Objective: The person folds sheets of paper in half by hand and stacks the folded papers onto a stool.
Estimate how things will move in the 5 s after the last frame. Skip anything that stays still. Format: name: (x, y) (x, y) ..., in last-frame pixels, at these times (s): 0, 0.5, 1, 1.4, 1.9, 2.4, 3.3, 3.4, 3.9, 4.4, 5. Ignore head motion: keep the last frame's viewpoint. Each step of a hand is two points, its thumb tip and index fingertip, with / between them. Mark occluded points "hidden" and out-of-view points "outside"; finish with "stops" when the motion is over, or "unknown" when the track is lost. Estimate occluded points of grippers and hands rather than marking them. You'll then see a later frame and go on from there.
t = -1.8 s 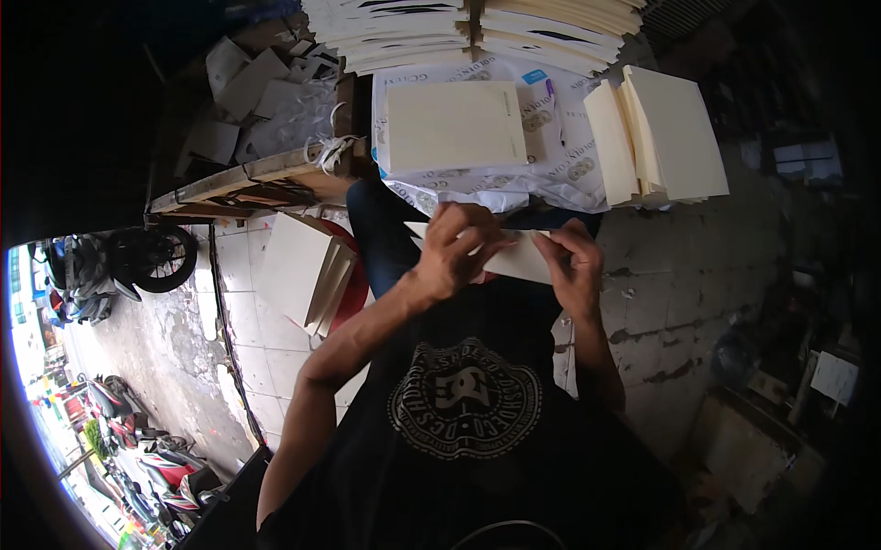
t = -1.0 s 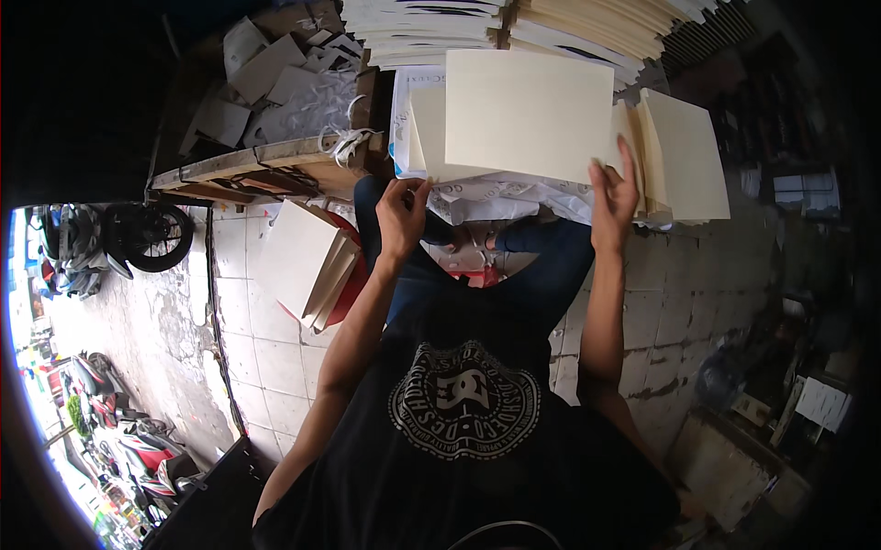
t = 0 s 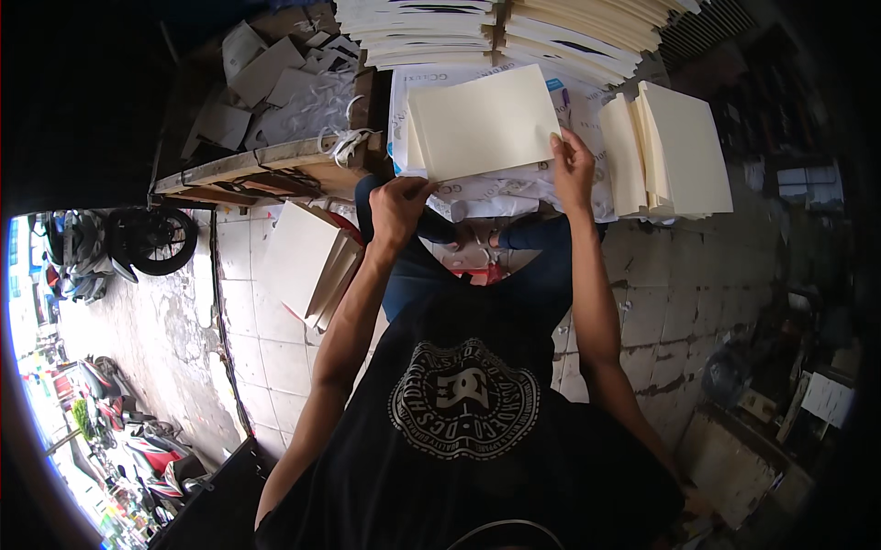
cream printed paper booklet: (418, 137) (422, 135) (415, 136) (415, 144) (415, 145) (416, 143) (414, 143) (415, 146) (414, 145) (473, 127) (463, 84)
left hand: (434, 187)/(424, 181) (437, 186)/(427, 181) (436, 185)/(426, 180) (435, 185)/(426, 180) (430, 177)/(424, 181) (434, 177)/(426, 188) (432, 177)/(423, 188) (434, 177)/(425, 188) (431, 179)/(425, 188) (411, 163)/(412, 178) (418, 157)/(433, 162)
right hand: (553, 138)/(555, 129) (565, 138)/(565, 131) (552, 135)/(555, 128) (549, 137)/(550, 129) (547, 137)/(548, 129) (550, 136)/(552, 135) (543, 140)/(554, 141) (548, 142)/(560, 137) (490, 194)/(513, 156) (595, 165)/(618, 138) (554, 101)/(559, 94)

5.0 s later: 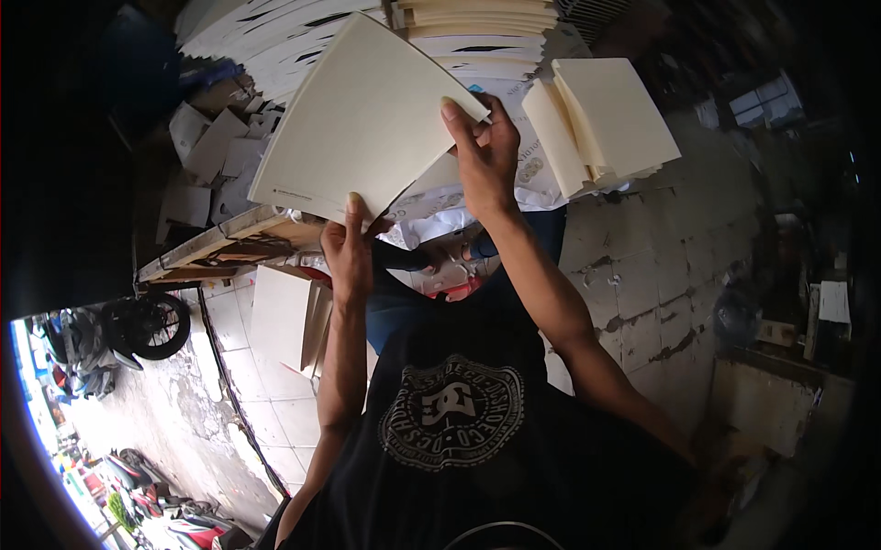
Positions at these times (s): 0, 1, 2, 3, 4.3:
cream printed paper booklet: (366, 124) (400, 162) (400, 162) hidden hidden
cream paper sheet: hidden (510, 228) (511, 200) (400, 162) (400, 164)
left hand: (349, 202)/(366, 201) (482, 285)/(457, 233) (271, 194)/(268, 192) (347, 204)/(342, 215) (348, 198)/(338, 212)
right hand: (447, 112)/(453, 103) (551, 219)/(555, 210) (605, 242)/(600, 215) (456, 171)/(471, 172) (456, 175)/(474, 176)

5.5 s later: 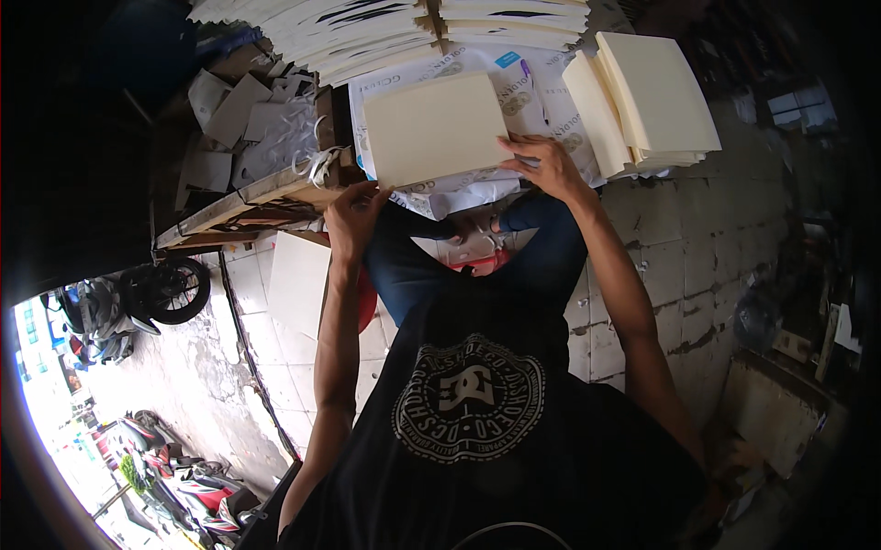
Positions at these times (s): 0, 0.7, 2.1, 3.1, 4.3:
left hand: (386, 191)/(375, 186) (383, 193)/(373, 187) (436, 174)/(412, 130) (338, 301)/(315, 283) (513, 228)/(516, 203)
right hand: (506, 165)/(500, 139) (506, 166)/(499, 139) (530, 216)/(542, 192) (585, 188)/(588, 166) (540, 233)/(533, 217)

